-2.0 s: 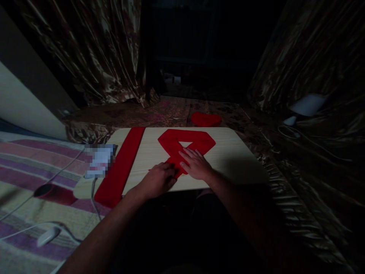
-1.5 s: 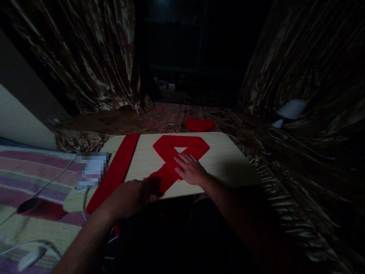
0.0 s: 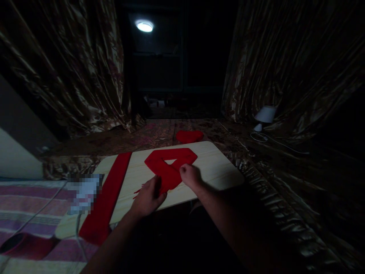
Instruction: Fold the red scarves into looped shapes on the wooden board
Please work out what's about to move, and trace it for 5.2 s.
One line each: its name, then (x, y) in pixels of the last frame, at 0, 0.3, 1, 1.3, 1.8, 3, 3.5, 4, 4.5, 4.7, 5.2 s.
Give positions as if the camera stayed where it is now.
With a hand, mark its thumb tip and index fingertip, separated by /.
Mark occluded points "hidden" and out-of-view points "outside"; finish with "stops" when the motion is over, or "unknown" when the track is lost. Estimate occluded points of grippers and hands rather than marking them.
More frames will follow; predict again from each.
left hand: (164, 192)/(160, 177) (165, 192)/(162, 185) (163, 189)/(164, 184) (167, 192)/(163, 185) (168, 187)/(167, 187) (170, 188)/(168, 186) (167, 169)/(168, 165) stops
right hand: (182, 168)/(181, 170) (176, 177)/(178, 178) (177, 176)/(180, 177) (177, 177)/(180, 178) (176, 177)/(179, 178) (179, 175)/(178, 168) (181, 175)/(178, 168) (177, 168)/(177, 172) (177, 167)/(177, 175) stops

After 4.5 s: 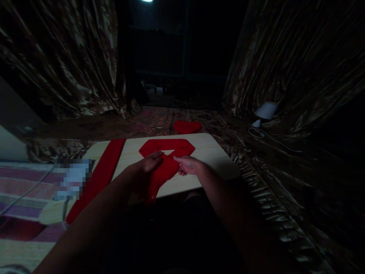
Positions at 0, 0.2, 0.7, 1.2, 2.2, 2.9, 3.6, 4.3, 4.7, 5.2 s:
left hand: (163, 157)/(163, 152) (162, 158)/(161, 153) (162, 158)/(161, 153) (163, 160)/(161, 152) (158, 159)/(154, 149) (155, 158)/(152, 149) (155, 158)/(152, 149) (155, 157)/(149, 149) stops
right hand: (173, 157)/(173, 165) (174, 156)/(174, 166) (172, 157)/(174, 165) (171, 164)/(176, 163) unknown

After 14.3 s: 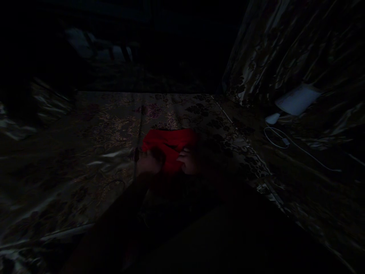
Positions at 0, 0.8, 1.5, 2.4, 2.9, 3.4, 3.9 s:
left hand: (163, 156)/(156, 150) (161, 157)/(150, 144) (149, 193)/(149, 173) unknown
right hand: (181, 164)/(177, 160) (175, 177)/(172, 172) (163, 209)/(164, 185) unknown

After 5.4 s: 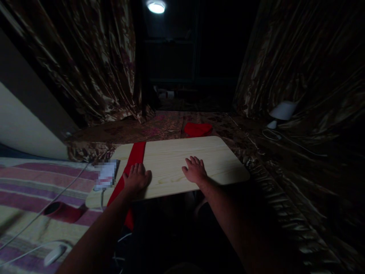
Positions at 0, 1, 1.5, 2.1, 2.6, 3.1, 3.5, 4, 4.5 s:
red fringed scarf: (131, 174) (175, 168) (179, 167) (183, 169) (182, 164) (195, 162) (197, 158) (198, 139) (183, 132)
left hand: (147, 171)/(141, 164) (190, 184)/(185, 170) (191, 192)/(190, 174) (190, 196)/(193, 178) (191, 193)/(191, 172) (199, 184)/(200, 171) (198, 185)/(199, 170) (194, 175)/(187, 162) (170, 164)/(165, 157)
right hand: (184, 167)/(186, 159) (187, 158)/(187, 156) (180, 157)/(182, 158) (181, 154)/(182, 152) (194, 140)/(192, 138) (218, 138)/(216, 133) (221, 134)/(218, 126) (231, 106)/(231, 93) (217, 101)/(220, 82)

